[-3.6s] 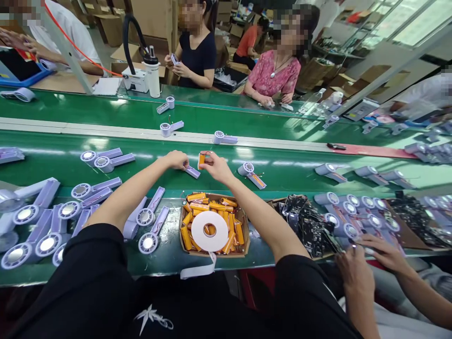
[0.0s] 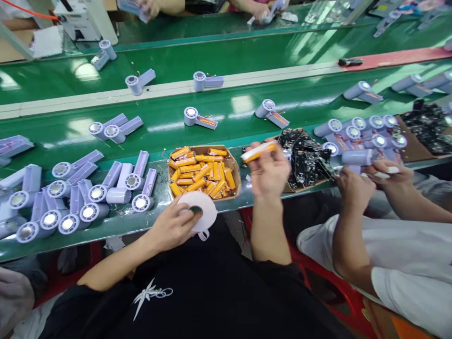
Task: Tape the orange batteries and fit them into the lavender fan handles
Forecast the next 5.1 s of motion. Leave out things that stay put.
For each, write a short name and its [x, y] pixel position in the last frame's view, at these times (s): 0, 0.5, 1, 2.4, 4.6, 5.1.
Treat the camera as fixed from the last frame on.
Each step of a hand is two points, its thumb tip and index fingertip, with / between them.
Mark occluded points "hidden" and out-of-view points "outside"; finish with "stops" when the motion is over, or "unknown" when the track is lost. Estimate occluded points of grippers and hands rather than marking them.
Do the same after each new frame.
white tape roll: [197, 211] [191, 176] [191, 176] [191, 176] [153, 174] [169, 183]
orange battery: [259, 152] [255, 176] [181, 118] [175, 127] [225, 121] [225, 121]
lavender handheld fan: [122, 130] [125, 128] [160, 130] [168, 126] [216, 118] [216, 118]
left hand: [196, 220]/[203, 209] [134, 137]/[131, 132] [163, 134]/[163, 134] [175, 123]/[177, 124] [165, 188]/[165, 175] [169, 198]/[176, 189]
right hand: [254, 154]/[258, 146] [259, 176]/[272, 173] [186, 122]/[191, 113] [180, 135]/[178, 132] [201, 212]/[197, 210] [218, 170]/[214, 162]

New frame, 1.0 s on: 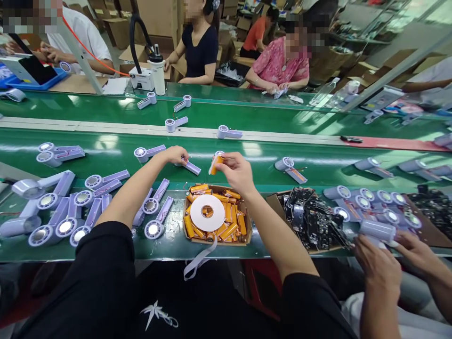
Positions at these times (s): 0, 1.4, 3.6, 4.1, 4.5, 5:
white tape roll: [207, 213] [207, 213] [173, 202] [185, 214] [195, 221] [199, 217]
orange battery: [215, 165] [199, 163] [252, 176] stops
orange battery: hidden hidden hidden [244, 214] [239, 224] [230, 226]
lavender handheld fan: [187, 164] [194, 163] [245, 171] stops
left hand: [184, 165]/[185, 165] [197, 158]/[198, 159] [180, 218]/[185, 206] [182, 229]/[191, 222] [188, 234]/[198, 229] [188, 228]/[203, 228]
right hand: [213, 164]/[218, 157] [199, 169]/[197, 166] [210, 252]/[206, 248] [236, 213]/[230, 203] [227, 228]/[233, 216] [219, 234]/[217, 217]

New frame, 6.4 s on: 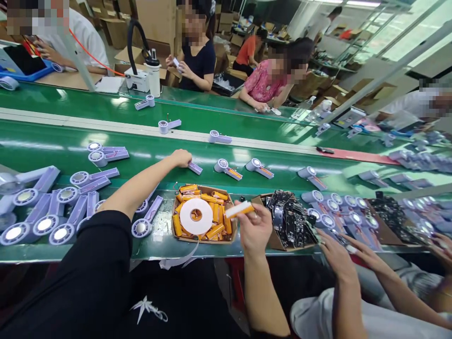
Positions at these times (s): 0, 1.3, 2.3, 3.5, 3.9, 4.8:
white tape roll: [196, 216] [196, 216] [179, 203] [197, 260] [195, 217] [195, 217]
orange battery: [239, 210] [203, 166] [224, 171] stops
orange battery: hidden hidden [216, 224] [244, 223] [254, 229] [208, 168]
lavender handheld fan: [189, 165] [199, 163] [219, 167] stops
lavender handheld fan: [107, 156] [107, 156] [107, 156] [107, 156] [107, 156] [182, 165]
left hand: [186, 168]/[187, 167] [198, 159]/[201, 158] [171, 214]/[180, 210] [189, 255]/[198, 252] [167, 176]/[166, 170] [176, 166]/[181, 168]
right hand: [238, 212]/[252, 207] [203, 171]/[201, 167] [204, 225]/[209, 225] [241, 221]/[244, 211] [255, 229]/[263, 222] [206, 170]/[208, 159]

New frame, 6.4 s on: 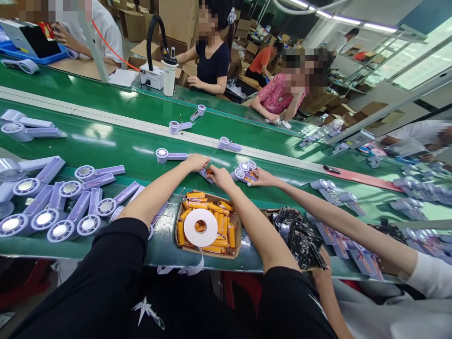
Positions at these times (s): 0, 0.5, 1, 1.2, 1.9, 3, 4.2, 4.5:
white tape roll: [201, 227] [201, 227] [201, 227] [202, 225] [188, 216] [188, 220] [204, 223] [204, 217]
orange battery: [209, 173] [208, 173] [226, 179] [235, 182] [285, 200] stops
orange battery: hidden hidden hidden hidden hidden [273, 251] [287, 259] [309, 242]
lavender handheld fan: [204, 171] [205, 170] [211, 166] [216, 168] [280, 194] stops
left hand: [205, 167]/[205, 166] [207, 166]/[207, 165] [209, 191]/[213, 185] [188, 239]/[198, 227] [168, 221]/[188, 219] [176, 230]/[190, 228] [199, 244]/[215, 235] [202, 233]/[209, 222]
right hand: [206, 177]/[206, 172] [203, 176]/[206, 170] [209, 174]/[208, 171] [212, 174]/[211, 169] [195, 248]/[192, 245] [242, 224]/[235, 218] [245, 227]/[241, 215] [285, 231]/[293, 220]

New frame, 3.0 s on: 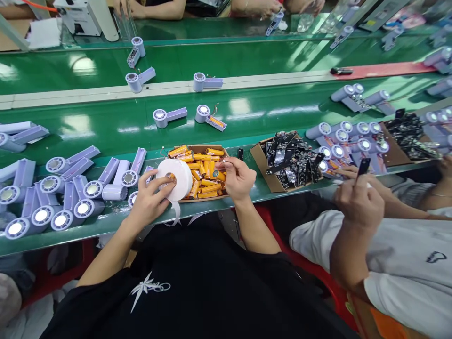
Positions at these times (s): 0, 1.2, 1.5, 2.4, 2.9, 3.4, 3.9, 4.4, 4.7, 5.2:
white tape roll: [174, 179] [190, 177] [194, 172] [194, 173] [194, 173] [194, 173] [180, 165] [165, 172] [171, 177] [182, 187]
orange battery: [222, 167] [231, 167] [274, 150] [204, 113] [197, 129] [236, 119] stops
lavender handheld fan: [168, 117] [168, 117] [168, 117] [189, 126] [190, 127] [227, 116] stops
left hand: [166, 192]/[177, 185] [191, 196]/[202, 183] [194, 187]/[199, 175] [189, 122]/[188, 124] [193, 123]/[193, 124] [200, 155]/[200, 150] [170, 178]/[184, 172] [160, 188]/[167, 180] [164, 191]/[174, 184] [171, 194]/[188, 193]
right hand: [225, 163]/[220, 161] [227, 164]/[225, 155] [271, 155]/[282, 142] [201, 123]/[202, 109] [197, 136]/[194, 127] [223, 152]/[218, 151] [182, 213]/[194, 222] [197, 191]/[190, 190] [200, 193]/[196, 177] [198, 197]/[198, 179]

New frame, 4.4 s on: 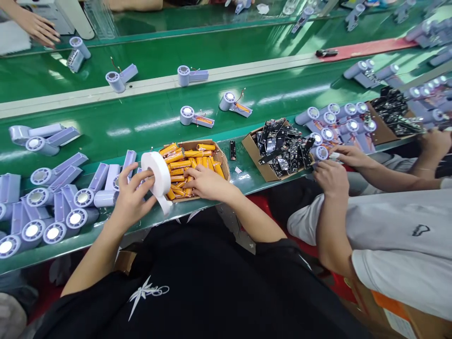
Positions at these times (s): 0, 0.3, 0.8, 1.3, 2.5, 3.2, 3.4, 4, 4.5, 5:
white tape roll: [156, 173] [163, 178] [176, 186] [197, 192] [187, 178] stops
orange battery: hidden [201, 183] [200, 182] [270, 129] [220, 197] [176, 114] [166, 119] [167, 125] [172, 122] [176, 124]
lavender handheld fan: [52, 142] [52, 142] [52, 142] [52, 142] [77, 137] [149, 124] [151, 125] [154, 125] [160, 122] [164, 122]
left hand: [153, 190]/[158, 182] [157, 192]/[165, 185] [164, 195]/[181, 192] [189, 203]/[198, 195] [95, 142]/[92, 138] [155, 131]/[157, 129] [158, 121]/[160, 122] [161, 120]/[163, 120] [166, 118]/[167, 118] [172, 118]/[172, 117]
right hand: [191, 189]/[184, 188] [192, 192]/[188, 175] [191, 195]/[190, 176] [250, 141]/[245, 129] [222, 198]/[220, 185] [174, 117]/[173, 106] [166, 122]/[159, 115] [169, 129]/[164, 123] [173, 127]/[170, 124] [174, 129]/[173, 125]

